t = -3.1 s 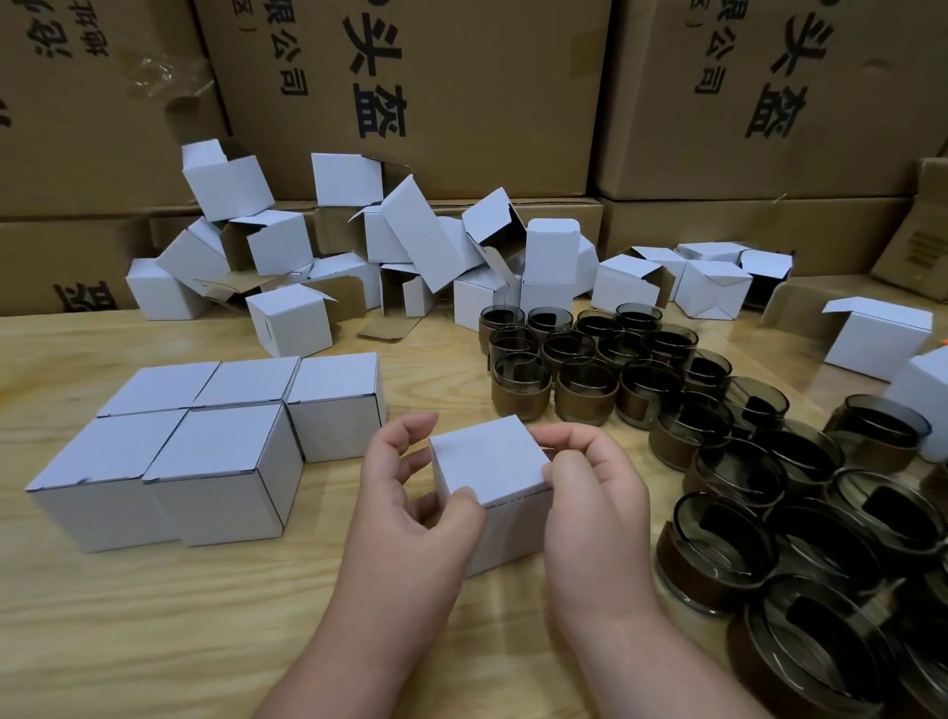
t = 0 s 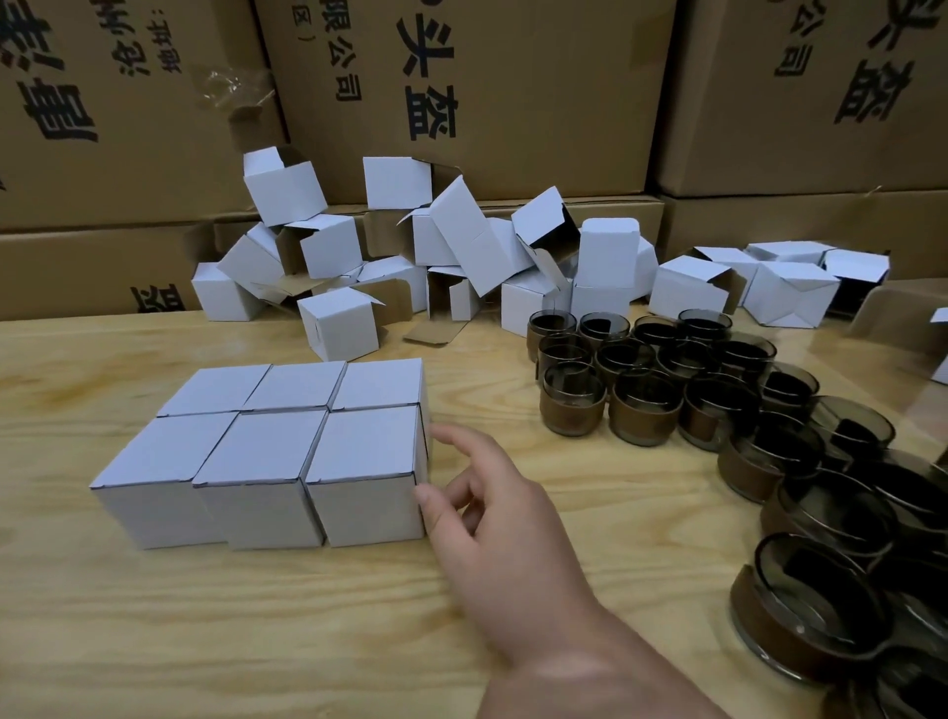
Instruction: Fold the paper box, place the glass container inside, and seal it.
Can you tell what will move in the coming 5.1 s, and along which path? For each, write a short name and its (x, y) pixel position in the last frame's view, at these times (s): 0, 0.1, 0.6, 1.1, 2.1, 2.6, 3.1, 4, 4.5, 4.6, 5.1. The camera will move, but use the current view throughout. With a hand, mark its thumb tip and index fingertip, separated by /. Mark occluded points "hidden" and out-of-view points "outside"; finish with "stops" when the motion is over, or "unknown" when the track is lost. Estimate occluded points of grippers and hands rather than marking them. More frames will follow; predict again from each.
white paper box: (604, 279) (604, 279) (604, 279) (604, 279) hidden hidden hidden (537, 546) (542, 545) (544, 540) (542, 565)

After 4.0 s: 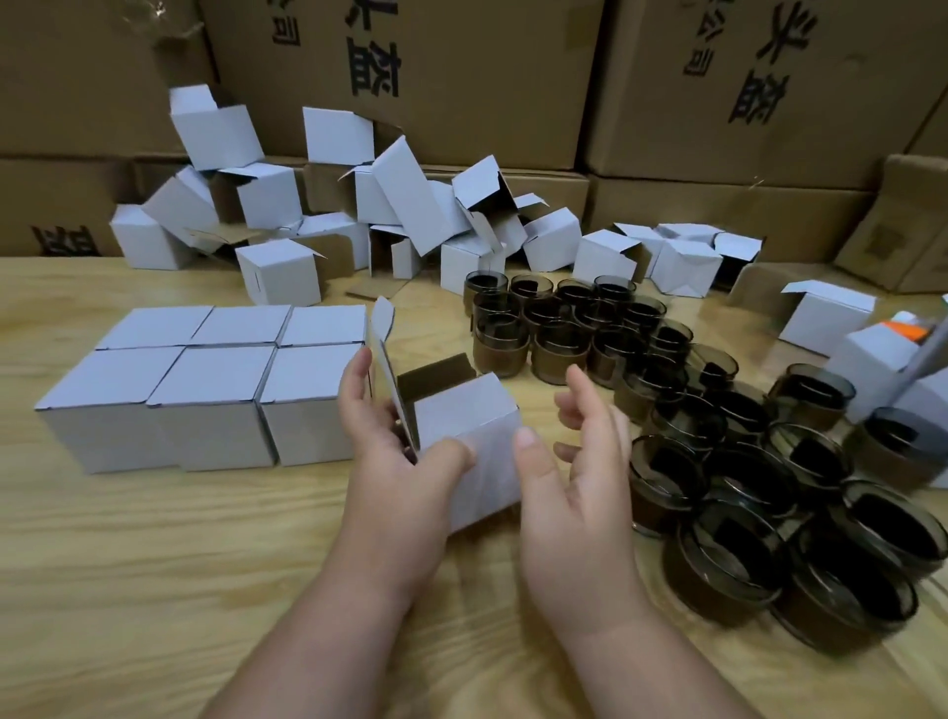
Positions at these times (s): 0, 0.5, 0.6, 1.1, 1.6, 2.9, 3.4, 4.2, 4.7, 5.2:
white paper box: (462, 445) (466, 444) (468, 439) (466, 458) (471, 454) (466, 444) (452, 426) (443, 423) (450, 427) (482, 471)
smoky glass cup with brown sleeve: (665, 482) (665, 482) (665, 482) (665, 482) (665, 482) (668, 476) (585, 435) (528, 424) (594, 395) (521, 387)
left hand: (463, 456)/(386, 344) (449, 417)/(405, 340) (485, 418)/(404, 333) (420, 449)/(399, 370) (446, 412)/(437, 365) (428, 428)/(414, 371) (418, 417)/(388, 364) (409, 415)/(381, 364) (414, 421)/(387, 366) (472, 436)/(444, 378)
right hand: (524, 439)/(557, 365) (529, 422)/(538, 372) (528, 423)/(537, 369) (520, 406)/(549, 367) (561, 421)/(542, 393) (528, 431)/(601, 334) (547, 430)/(593, 341) (508, 454)/(508, 424) (650, 380)/(600, 379) (541, 416)/(518, 406)

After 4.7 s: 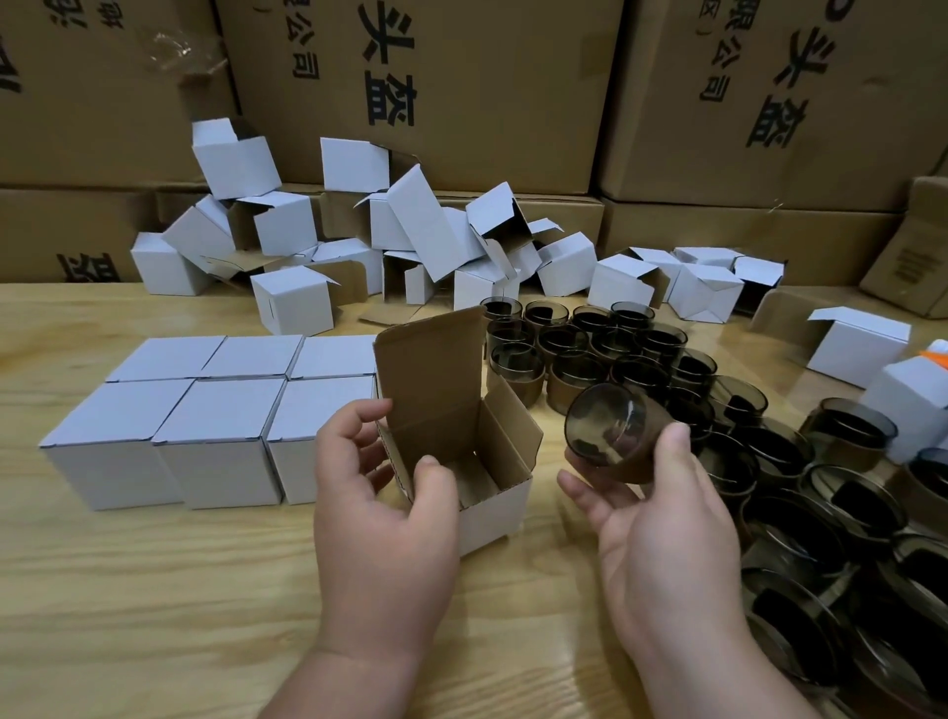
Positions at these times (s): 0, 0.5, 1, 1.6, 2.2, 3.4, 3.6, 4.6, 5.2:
white paper box: (464, 471) (498, 520) (502, 529) (489, 536) (491, 529) (519, 520) (520, 520) (521, 517) (517, 509)
smoky glass cup with brown sleeve: (616, 434) (541, 434) (524, 427) (507, 469) (495, 496) hidden hidden hidden hidden
left hand: (426, 464)/(398, 407) (486, 481)/(458, 418) (481, 476)/(485, 425) (437, 465)/(471, 415) (425, 444)/(468, 405) (478, 475)/(495, 451) (497, 485)/(501, 466) (529, 500)/(514, 433) (534, 543)/(527, 457)
right hand: (678, 421)/(623, 420) (564, 472)/(537, 455) (526, 475)/(516, 460) (495, 506)/(493, 503) (507, 492)/(491, 467) (550, 466)/(535, 418) (604, 423)/(548, 408) (557, 429)/(540, 424) (553, 464)/(540, 424)

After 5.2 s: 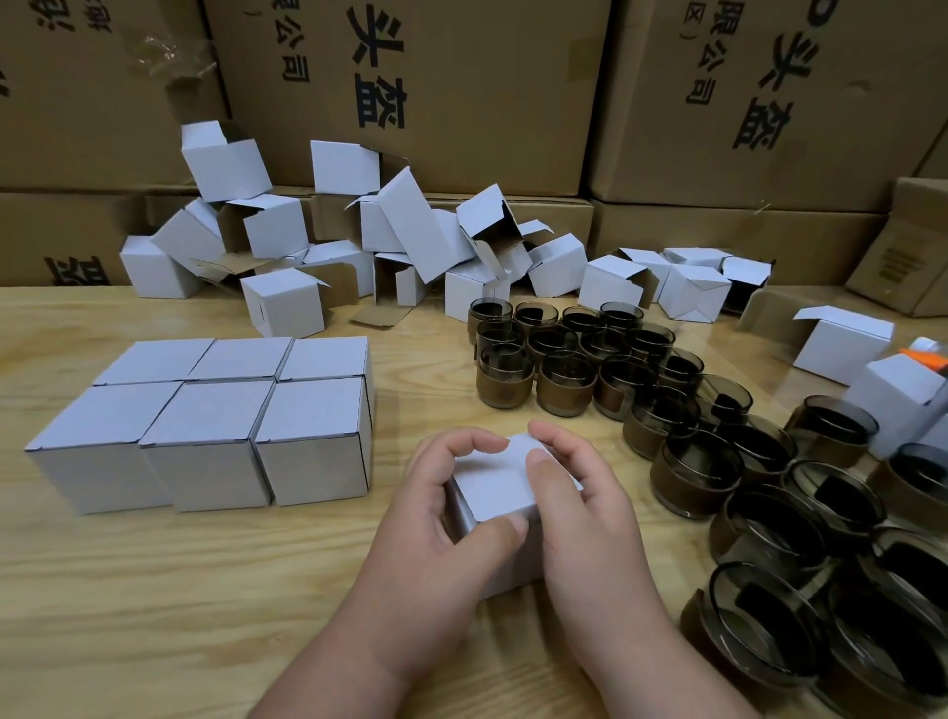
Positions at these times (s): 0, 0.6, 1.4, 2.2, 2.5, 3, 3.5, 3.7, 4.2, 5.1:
white paper box: (504, 507) (503, 509) (499, 510) (494, 471) (495, 471) (493, 472) (494, 471) (494, 471) (496, 471) (392, 582)
left hand: (519, 540)/(513, 456) (527, 504)/(503, 441) (497, 500)/(500, 446) (464, 445)/(450, 464) (463, 446)/(450, 467) (459, 460)/(442, 448) (459, 466)/(446, 444) (460, 468)/(447, 444) (459, 476)/(446, 446) (522, 694)/(420, 555)
right hand: (539, 462)/(527, 424) (555, 438)/(525, 418) (553, 447)/(527, 421) (547, 441)/(537, 452) (547, 443)/(542, 458) (543, 451)/(544, 447) (544, 451)/(541, 452) (543, 458)/(542, 454) (545, 468)/(539, 424) (518, 540)/(474, 545)

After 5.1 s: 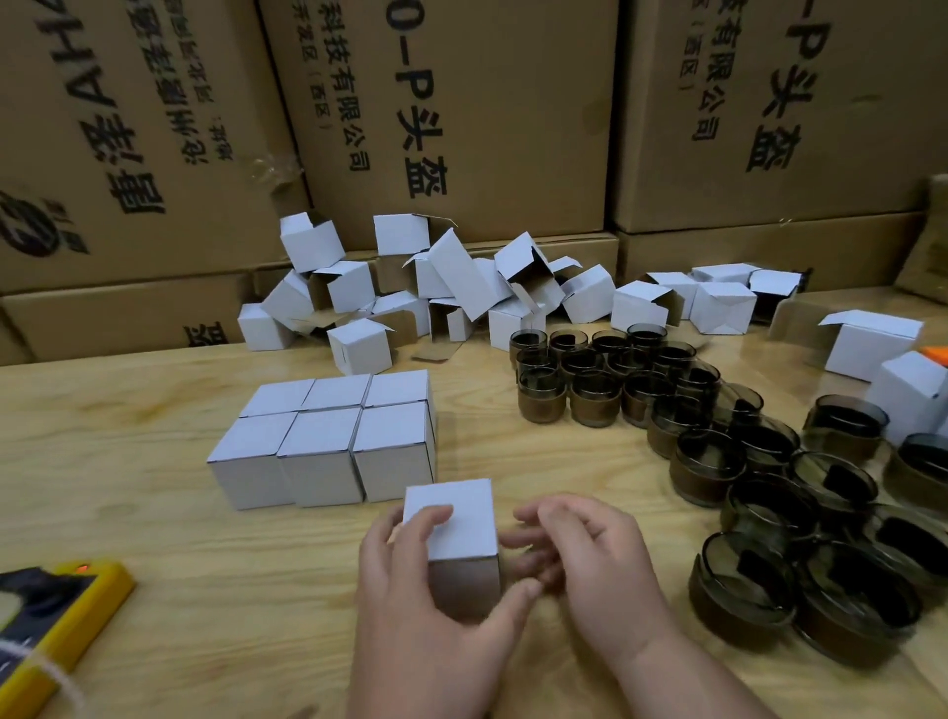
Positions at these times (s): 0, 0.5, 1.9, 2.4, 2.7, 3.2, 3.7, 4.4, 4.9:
white paper box: (453, 544) (278, 564) (238, 513) (236, 513) (245, 525) stops
white paper box: (527, 271) (527, 271) (527, 271) (527, 271) (527, 271) (527, 271) (527, 271) (542, 282) (513, 388)
left hand: (545, 610)/(471, 519) (309, 611)/(254, 555) (268, 528)/(204, 496) (268, 532)/(199, 499) (445, 591)/(457, 555) (539, 450)/(537, 441) (530, 445)/(513, 442) (535, 428)/(526, 413) (563, 436)/(466, 366)
right hand: (541, 511)/(510, 516) (529, 519)/(513, 540) (524, 520)/(508, 534) (523, 519)/(507, 535) (534, 496)/(543, 529) (510, 395)/(516, 409) (522, 315)/(518, 307) (525, 285)/(538, 248) (546, 389)/(538, 338)

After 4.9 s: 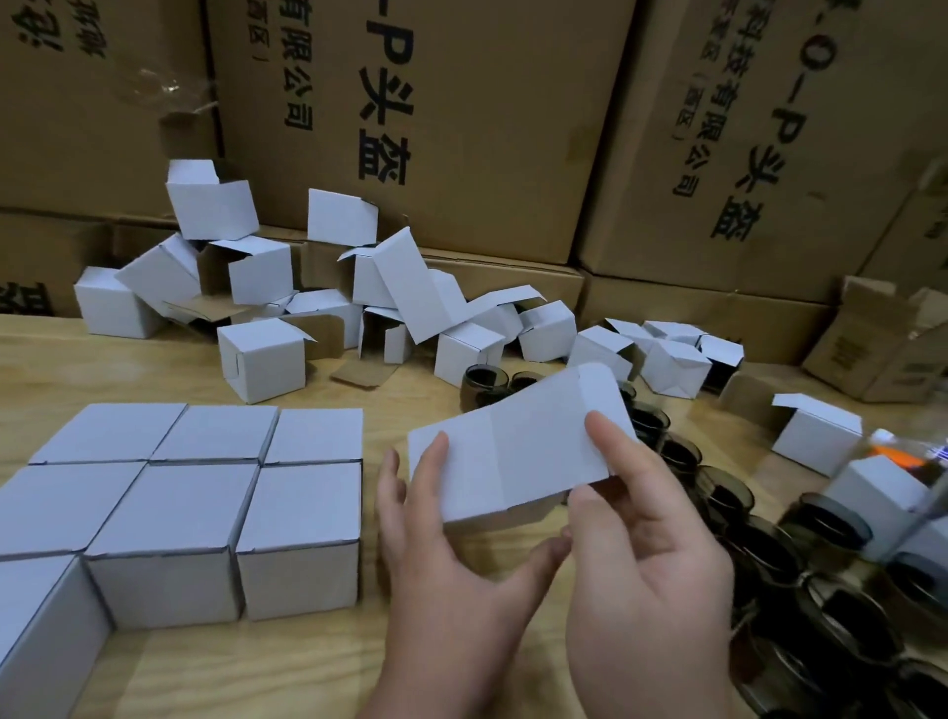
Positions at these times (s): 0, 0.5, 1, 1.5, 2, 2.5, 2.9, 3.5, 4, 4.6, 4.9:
white paper box: (496, 463) (511, 538) (510, 544) (514, 542) (508, 543) (508, 542) (507, 536) (507, 532) (523, 534) (509, 522) (508, 522)
smoky glass cup with brown sleeve: (674, 520) (674, 520) (674, 520) (674, 520) (674, 520) (674, 520) (674, 520) (674, 520) (674, 520) (645, 513) (662, 515)
left hand: (587, 565)/(447, 435) (491, 505)/(496, 482) (519, 502)/(518, 493) (509, 533)/(475, 471) (440, 541)/(484, 485) (461, 540)/(508, 501) (539, 550)/(492, 454) (568, 568)/(476, 452) (575, 570)/(467, 440) (555, 559)/(457, 447) (555, 564)/(458, 447)
right hand: (585, 504)/(586, 426) (583, 541)/(588, 440) (544, 516)/(544, 475) (587, 501)/(592, 455) (580, 508)/(570, 483) (575, 509)/(578, 471) (577, 510)/(570, 479) (576, 511)/(557, 489) (634, 502)/(661, 480) (611, 504)/(610, 489) (617, 509)/(644, 487)

